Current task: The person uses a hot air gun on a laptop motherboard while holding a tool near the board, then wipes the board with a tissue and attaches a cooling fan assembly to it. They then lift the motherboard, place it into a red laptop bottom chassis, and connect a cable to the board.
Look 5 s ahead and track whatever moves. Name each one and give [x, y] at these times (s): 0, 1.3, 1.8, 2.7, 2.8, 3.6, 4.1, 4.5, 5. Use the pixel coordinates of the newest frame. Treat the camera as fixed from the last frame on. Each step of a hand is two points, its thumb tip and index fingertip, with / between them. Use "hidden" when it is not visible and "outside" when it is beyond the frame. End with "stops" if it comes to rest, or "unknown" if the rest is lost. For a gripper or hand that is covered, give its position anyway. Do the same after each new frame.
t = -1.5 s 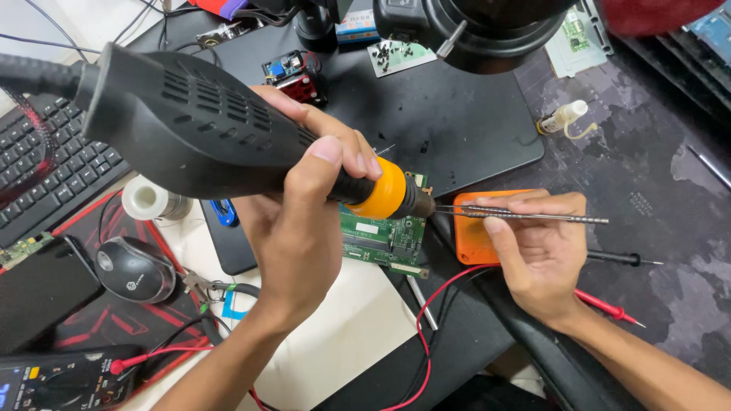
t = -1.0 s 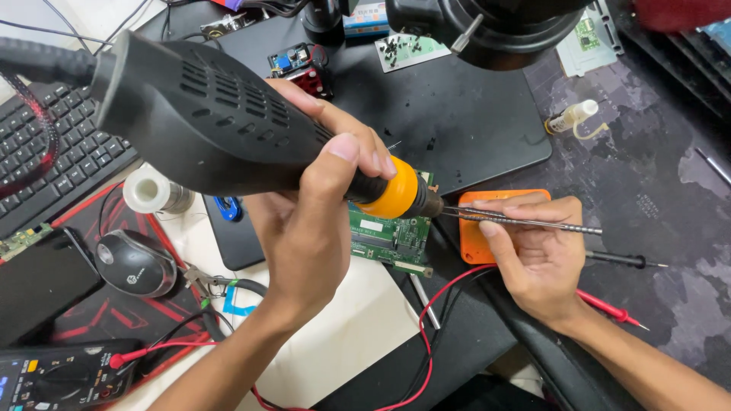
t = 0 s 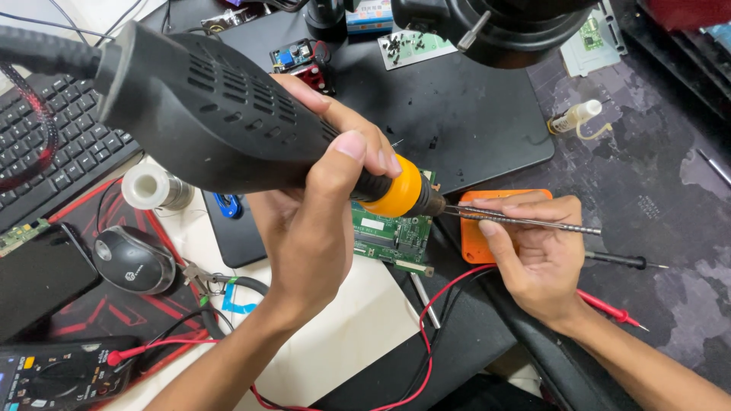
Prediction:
black hot air gun with orange collar: [251, 127] [249, 131] [250, 132] [263, 125] [259, 119] [220, 113] [231, 115] [226, 113] [232, 113]
metal tweezers: [520, 221] [564, 212] [609, 212] [603, 215] [605, 212] [562, 188] [545, 180] [526, 220] [521, 222]
left hand: [347, 141]/[322, 113] [348, 146]/[323, 119] [345, 149]/[322, 114] [355, 143]/[334, 111] [354, 139]/[332, 108] [332, 123]/[307, 99] [337, 127]/[313, 103] [334, 127]/[311, 99] [342, 128]/[316, 100]
right hand: [487, 225]/[514, 207] [528, 215]/[565, 198] [580, 224]/[609, 204] [574, 226]/[603, 206] [574, 223]/[605, 203] [524, 200]/[555, 184] [510, 192]/[540, 176] [490, 222]/[519, 208] [483, 223]/[510, 209]

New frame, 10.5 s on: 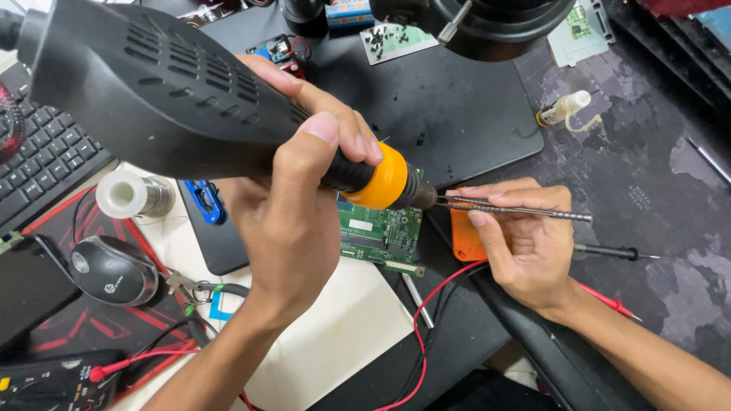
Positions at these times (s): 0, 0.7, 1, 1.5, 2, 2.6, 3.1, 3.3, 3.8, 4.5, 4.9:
left hand: [320, 124]/[295, 99] [317, 122]/[295, 97] [321, 126]/[296, 96] [316, 125]/[293, 100] [313, 124]/[287, 96] [310, 123]/[284, 96] [308, 124]/[283, 98] [307, 124]/[282, 99] [307, 126]/[285, 101] [310, 134]/[280, 106] [318, 135]/[289, 104]

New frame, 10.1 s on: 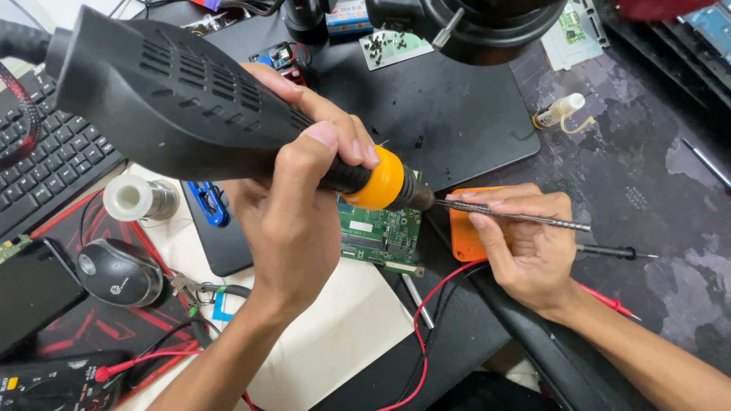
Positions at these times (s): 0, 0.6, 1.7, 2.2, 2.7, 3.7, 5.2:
black hot air gun with orange collar: [222, 119] [123, 135] outside outside hidden hidden hidden
metal tweezers: [513, 216] [503, 206] hidden hidden hidden [495, 188] [495, 188]
green laptop motherboard: [362, 226] [362, 226] [362, 226] [362, 226] [362, 226] [347, 173] [322, 163]
left hand: [320, 134]/[296, 103] [102, 170]/[195, 84] outside outside unknown
right hand: [476, 216]/[501, 203] [541, 242]/[514, 197] unknown

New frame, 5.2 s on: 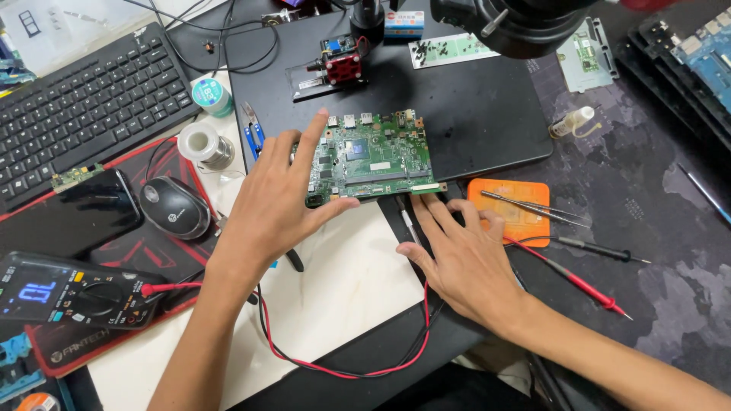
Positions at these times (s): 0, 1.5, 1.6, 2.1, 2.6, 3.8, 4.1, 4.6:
crumpled white tissue: hidden [434, 234] [430, 253] [418, 220] [453, 216] [501, 195] [560, 148] [630, 123]
left hand: [356, 204]/[318, 110] [397, 231]/[398, 173] [414, 248]/[426, 198] [403, 214]/[408, 202] [416, 213]/[414, 217] [461, 218]/[469, 191] [499, 207]/[507, 183] outside
right hand: [402, 254]/[417, 199] [473, 248]/[455, 226] [471, 250]/[451, 228] [473, 242]/[458, 209] [480, 219]/[473, 199] [489, 185]/[504, 105] [540, 145]/[528, 126] [613, 98]/[605, 109]

